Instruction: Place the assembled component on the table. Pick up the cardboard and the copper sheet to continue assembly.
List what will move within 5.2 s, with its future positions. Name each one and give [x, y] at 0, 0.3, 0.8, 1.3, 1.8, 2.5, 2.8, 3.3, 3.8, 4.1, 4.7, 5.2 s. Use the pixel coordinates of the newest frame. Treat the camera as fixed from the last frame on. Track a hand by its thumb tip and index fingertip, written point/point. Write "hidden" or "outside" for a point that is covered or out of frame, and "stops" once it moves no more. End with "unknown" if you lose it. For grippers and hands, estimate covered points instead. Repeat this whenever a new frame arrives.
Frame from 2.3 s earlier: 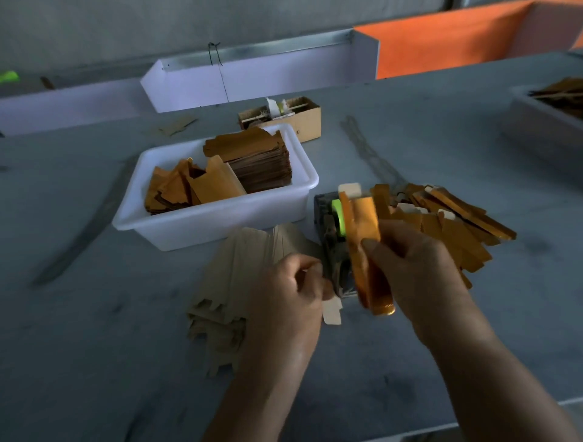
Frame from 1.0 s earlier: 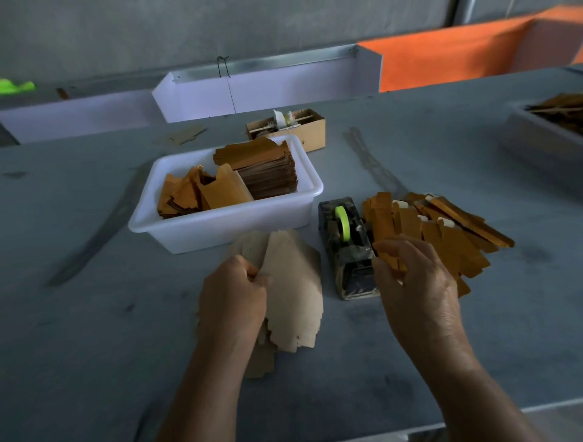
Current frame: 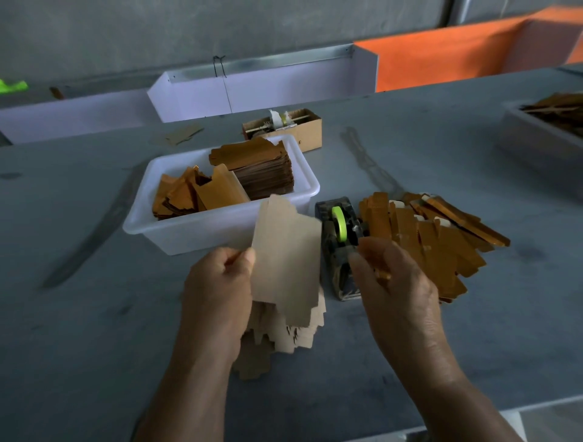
copper cardboard sleeve: [286, 258] [308, 273] [314, 282] [308, 287] [321, 297] [336, 284] [341, 276] [327, 286] [327, 278] [327, 277] [343, 265] [354, 269]
left hand: [247, 243]/[257, 256] [290, 246]/[292, 273] [317, 280]/[307, 267] [323, 275]/[316, 274] [321, 284]/[334, 287] [329, 287]/[329, 274] [347, 338]/[335, 301] [321, 280]/[324, 283] [322, 267]/[325, 275] [321, 268]/[324, 274] [336, 258]/[340, 267] [346, 258]/[348, 264]
right hand: [351, 252]/[350, 242] [320, 275]/[326, 263] [320, 288]/[319, 282] [321, 281]/[324, 277] [324, 279]/[333, 272] [327, 271]/[323, 271] [330, 268]/[324, 276] [353, 246]/[346, 251] [355, 248]/[357, 262] [346, 252]/[346, 260] [355, 263]/[359, 273] [358, 266]/[357, 273]

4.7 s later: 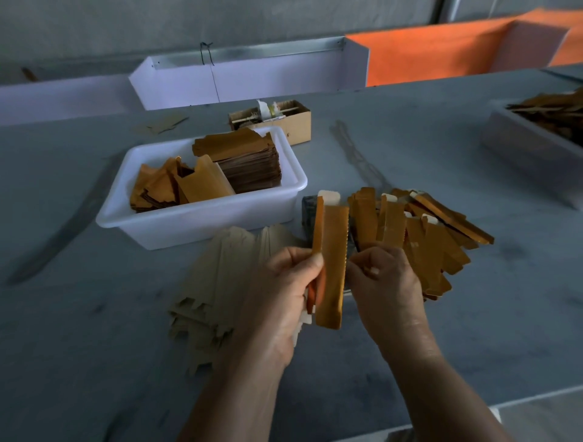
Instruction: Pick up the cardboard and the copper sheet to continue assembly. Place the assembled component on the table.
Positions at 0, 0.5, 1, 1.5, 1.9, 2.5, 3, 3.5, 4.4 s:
copper cardboard sleeve: [330, 262] [340, 266] [342, 272] [333, 278] [335, 282] [334, 256] [349, 255] [391, 227] [390, 237]
left hand: [323, 255]/[326, 265] [333, 255]/[335, 262] [340, 257]/[340, 262] [339, 272]/[340, 275] [344, 270]/[345, 283] [325, 264]/[332, 269] [295, 262]/[308, 277] [260, 257]/[243, 253] [228, 260]/[231, 258]
right hand: [342, 261]/[346, 271] [345, 263]/[344, 271] [357, 262]/[348, 262] [338, 270]/[349, 244] [333, 270]/[349, 256] [322, 269]/[357, 260] [350, 237]/[346, 238] [397, 220]/[400, 204] [368, 247]/[358, 242]

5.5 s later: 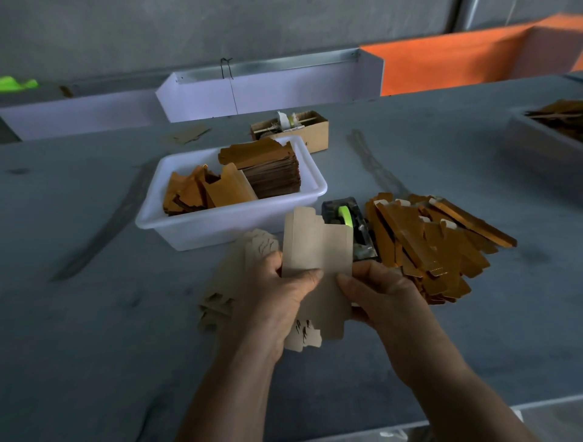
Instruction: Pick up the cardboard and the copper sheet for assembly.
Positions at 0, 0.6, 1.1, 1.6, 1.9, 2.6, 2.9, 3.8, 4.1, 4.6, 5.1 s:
copper cardboard sleeve: [317, 271] [323, 283] [341, 308] [350, 274] [356, 270] [320, 279] [326, 272] [347, 265] [357, 267] [360, 266] [359, 278]
left hand: [325, 267]/[313, 260] [333, 267]/[346, 285] [335, 288]/[333, 286] [339, 329]/[337, 302] [345, 327]/[345, 298] [317, 270]/[318, 275] [322, 261]/[321, 266] [344, 259]/[348, 263] [350, 255]/[351, 258] [353, 251]/[355, 256] [356, 267]/[357, 271]
right hand: [338, 278]/[333, 277] [333, 278]/[329, 271] [338, 284]/[332, 274] [336, 271]/[338, 268] [337, 264]/[336, 274] [396, 239]/[390, 243] [364, 248]/[361, 255] [363, 264]/[366, 274] [364, 266]/[367, 273] [371, 261]/[371, 257] [368, 266]/[356, 264]

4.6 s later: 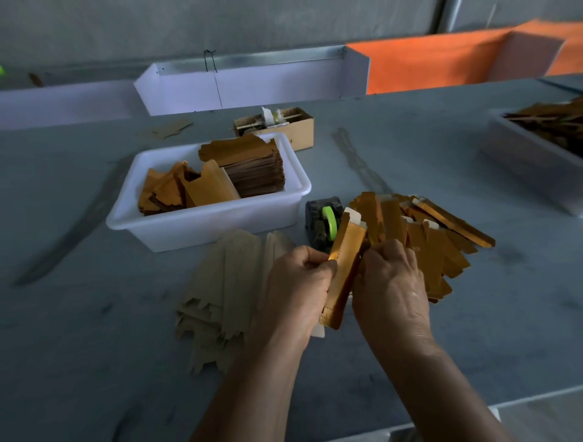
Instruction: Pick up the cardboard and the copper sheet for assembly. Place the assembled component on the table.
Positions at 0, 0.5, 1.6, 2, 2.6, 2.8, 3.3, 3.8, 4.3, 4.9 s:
copper cardboard sleeve: [343, 268] [343, 283] [343, 281] [346, 257] [366, 257] [393, 237] [388, 225] stops
copper cardboard sleeve: hidden hidden hidden hidden hidden hidden [290, 283] [284, 283] [265, 266] [301, 255]
left hand: [337, 253]/[338, 258] [340, 270]/[340, 274] [329, 272]/[339, 286] [332, 265]/[339, 278] [307, 263]/[319, 272] [290, 268]/[263, 267] [272, 270]/[252, 272] [263, 268]/[256, 276] [241, 262]/[244, 272] [293, 255]/[289, 256]
right hand: [355, 263]/[355, 258] [352, 269]/[339, 268] [331, 273]/[352, 262] [330, 263]/[355, 248] [360, 237]/[358, 228] [391, 211]/[389, 221] [374, 249]/[377, 232] [368, 259]/[365, 244] [339, 245]/[332, 234] [318, 253]/[318, 247]

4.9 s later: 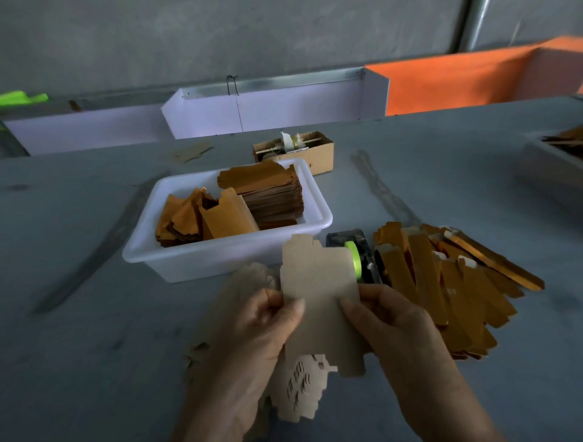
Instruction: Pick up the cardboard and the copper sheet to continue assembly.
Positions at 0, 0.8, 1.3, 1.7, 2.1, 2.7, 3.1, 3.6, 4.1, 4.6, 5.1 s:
copper cardboard sleeve: [322, 303] [314, 309] [314, 323] [330, 360] [336, 333] [333, 352] [316, 323] [323, 323] [331, 333] [339, 323] [370, 317]
left hand: [313, 305]/[308, 302] [323, 309]/[321, 296] [339, 308]/[345, 314] [332, 353]/[340, 338] [321, 337]/[338, 324] [318, 336]/[322, 333] [303, 319]/[306, 318] [315, 316]/[316, 320] [322, 323]/[323, 328] [327, 315]/[327, 321] [360, 302]/[358, 303]
right hand: [341, 300]/[341, 293] [330, 320]/[331, 303] [330, 320]/[318, 303] [322, 338]/[318, 326] [319, 320]/[321, 311] [317, 313]/[322, 338] [385, 274]/[376, 281] [368, 296]/[376, 297] [366, 289]/[367, 299] [371, 317]/[374, 330] [370, 318]/[376, 327]

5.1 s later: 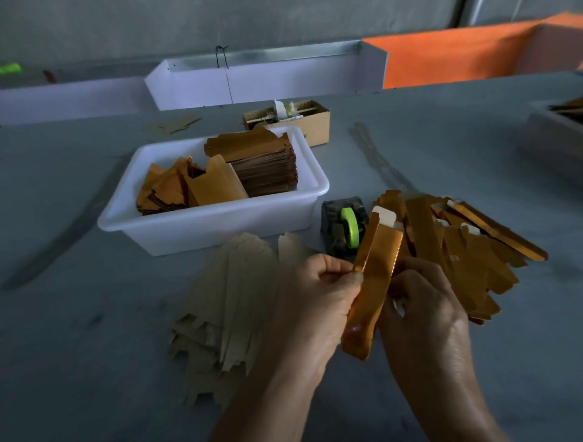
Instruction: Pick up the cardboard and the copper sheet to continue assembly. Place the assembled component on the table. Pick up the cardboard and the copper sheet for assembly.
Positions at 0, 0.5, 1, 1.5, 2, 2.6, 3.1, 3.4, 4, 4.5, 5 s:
copper cardboard sleeve: [372, 283] [357, 291] [359, 309] [361, 309] [358, 272] [433, 225] [436, 252] stops
copper cardboard sleeve: hidden hidden hidden hidden hidden [311, 283] [289, 276] [290, 261] [321, 283] [318, 293] [318, 294]
left hand: [359, 268]/[358, 269] [353, 274]/[356, 281] [364, 291]/[368, 295] [350, 296]/[364, 312] [347, 281]/[353, 285] [316, 288]/[267, 281] [260, 267]/[254, 281] [250, 262]/[249, 272] [320, 306]/[311, 282] [327, 295]/[315, 277] [339, 291]/[347, 307]
right hand: [369, 287]/[375, 296] [396, 308]/[369, 291] [358, 293]/[374, 268] [349, 301]/[369, 286] [347, 311]/[366, 274] [438, 220]/[444, 200] [408, 259]/[412, 232] [375, 277]/[373, 251] [355, 298]/[348, 267] [332, 303]/[337, 299] [329, 301]/[326, 292]

